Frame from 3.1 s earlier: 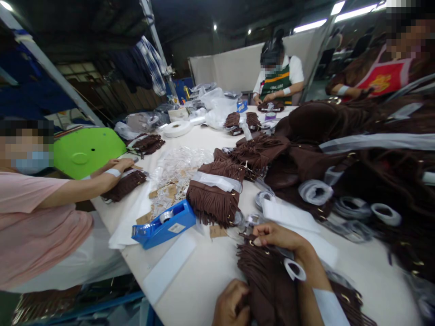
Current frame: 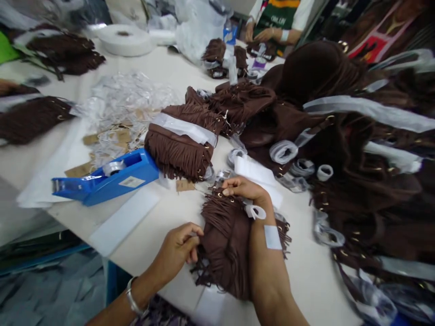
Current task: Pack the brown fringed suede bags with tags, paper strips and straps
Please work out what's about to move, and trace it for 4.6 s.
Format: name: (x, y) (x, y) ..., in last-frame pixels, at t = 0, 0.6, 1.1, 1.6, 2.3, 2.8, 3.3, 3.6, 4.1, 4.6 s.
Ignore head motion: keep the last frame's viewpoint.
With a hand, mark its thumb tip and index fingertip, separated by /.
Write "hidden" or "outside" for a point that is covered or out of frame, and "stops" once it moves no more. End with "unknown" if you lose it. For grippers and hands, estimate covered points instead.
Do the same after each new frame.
left hand: (201, 235)/(203, 236) (205, 237)/(204, 239) (197, 242)/(199, 243) (205, 249)/(206, 245) (198, 248)/(200, 244) (198, 242)/(204, 244) (191, 246)/(194, 241) (201, 249)/(206, 241) (193, 245)/(199, 248) (205, 242)/(204, 258)

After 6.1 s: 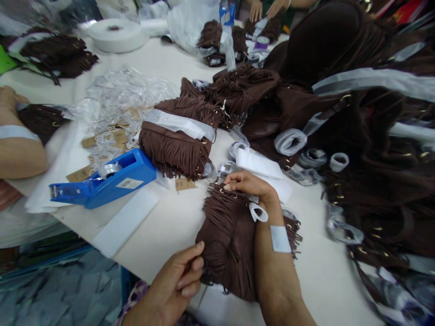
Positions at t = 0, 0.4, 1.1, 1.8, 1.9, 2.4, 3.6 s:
left hand: (204, 243)/(198, 257) (210, 244)/(202, 260) (210, 257)/(208, 263) (205, 262)/(200, 273) (206, 260)/(201, 272) (191, 256)/(190, 239) (216, 266)/(225, 240)

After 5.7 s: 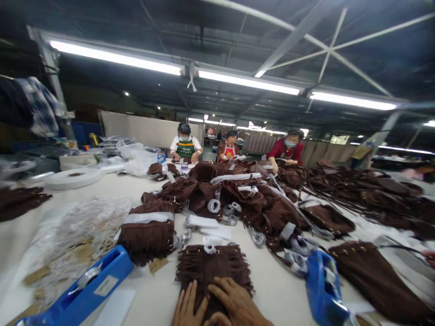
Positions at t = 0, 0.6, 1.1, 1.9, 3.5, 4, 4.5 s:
brown fringed suede bag: (213, 276) (209, 290) (209, 277) (211, 277) (216, 274) (214, 280) (221, 269)
left hand: (210, 319)/(209, 297) outside/(192, 318) (177, 307)/(189, 296) (173, 302)/(182, 299) (195, 311)/(207, 303) (191, 323)/(204, 308) unknown
right hand: (217, 323)/(212, 289) outside/(211, 293) outside/(210, 290) (217, 323)/(212, 289) (226, 314)/(216, 298) (239, 323)/(224, 302) (238, 324)/(228, 307)

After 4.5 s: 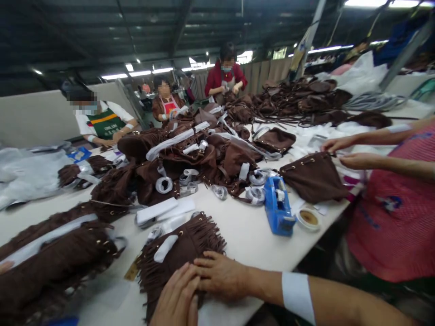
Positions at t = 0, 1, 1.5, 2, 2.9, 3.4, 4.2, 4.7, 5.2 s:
right hand: (207, 303)/(196, 293) (215, 246)/(215, 238) (225, 266)/(218, 244) unknown

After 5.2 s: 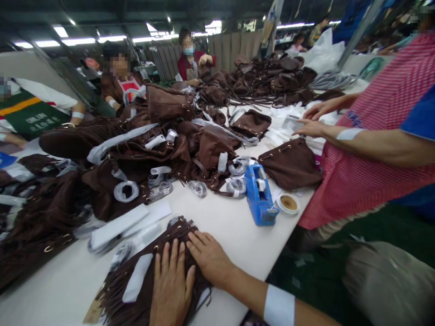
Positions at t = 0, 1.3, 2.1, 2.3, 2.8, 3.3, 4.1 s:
brown fringed suede bag: (153, 276) (151, 294) (142, 310) (135, 317) (143, 310) (141, 311) (145, 305)
left hand: (191, 270)/(186, 247) (175, 275)/(178, 271) (162, 273)/(175, 257) (157, 273)/(174, 256) (151, 275)/(170, 255) (151, 276)/(170, 257) (156, 277)/(171, 258)
right hand: (192, 258)/(185, 243) (182, 241)/(177, 229) outside outside (195, 288)/(192, 277) (212, 278)/(205, 276) (247, 239)/(247, 243)

